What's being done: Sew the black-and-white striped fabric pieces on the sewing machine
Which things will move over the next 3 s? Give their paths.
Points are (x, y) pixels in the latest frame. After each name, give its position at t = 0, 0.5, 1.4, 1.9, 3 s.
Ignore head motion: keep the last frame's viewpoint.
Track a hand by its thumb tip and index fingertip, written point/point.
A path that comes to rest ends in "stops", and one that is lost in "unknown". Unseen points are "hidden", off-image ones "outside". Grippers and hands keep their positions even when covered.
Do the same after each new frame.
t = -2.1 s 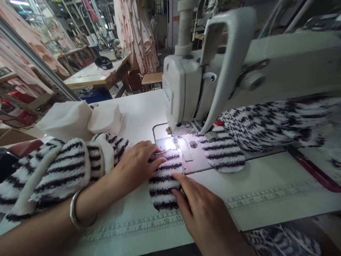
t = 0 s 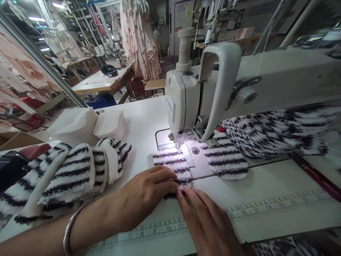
black-and-white striped fabric piece: (173, 171) (169, 158) (160, 153) (169, 157) (173, 159)
left hand: (170, 192)/(180, 191) (169, 174)/(177, 175) (172, 158)/(174, 160) (169, 160)/(173, 162) (179, 174)/(183, 168)
right hand: (198, 221)/(179, 195) (194, 194)/(176, 175) (197, 175)/(179, 158) (204, 166)/(180, 158) (219, 180)/(192, 163)

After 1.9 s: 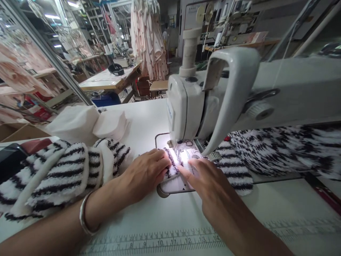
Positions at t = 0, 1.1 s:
left hand: (166, 168)/(170, 169) (176, 184)/(180, 178)
right hand: (203, 178)/(178, 166) (219, 196)/(190, 173)

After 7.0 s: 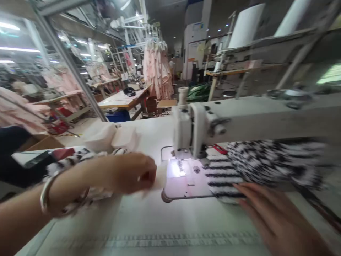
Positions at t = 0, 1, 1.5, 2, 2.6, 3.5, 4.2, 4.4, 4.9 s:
black-and-white striped fabric piece: (224, 179) (240, 196) (173, 209) (171, 200) (172, 202) (172, 204) (177, 195) (177, 191) (175, 188)
white lining piece: (155, 178) (178, 224) (178, 224) (178, 233) hidden hidden hidden hidden hidden
left hand: (149, 177)/(147, 184) (237, 207)/(239, 184) (171, 205)/(181, 183) (166, 192)/(161, 193) (169, 190)/(161, 185) (173, 176)/(169, 176) (174, 187)/(185, 176) (174, 183)/(184, 173) (168, 194)/(180, 191)
right hand: (242, 207)/(237, 192) (277, 207)/(274, 178) (271, 197)/(270, 182) (186, 200)/(185, 182) (184, 213)/(180, 202) (189, 223)/(181, 198) (196, 195)/(182, 179) (196, 193)/(181, 176) (218, 224)/(193, 198)

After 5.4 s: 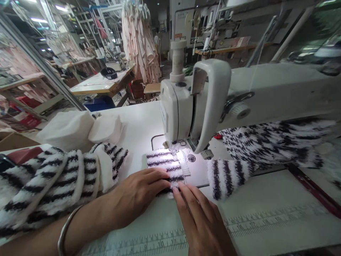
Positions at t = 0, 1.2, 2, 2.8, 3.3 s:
black-and-white striped fabric piece: (166, 169) (158, 161) (167, 173) (168, 167) (161, 152)
left hand: (161, 189)/(175, 188) (161, 169)/(169, 166) (164, 175)/(174, 172) (173, 188)/(178, 188) (171, 173)/(178, 170)
right hand: (194, 214)/(175, 191) (191, 193)/(171, 173) (198, 173)/(176, 169) (218, 210)/(189, 183) (196, 183)/(178, 167)

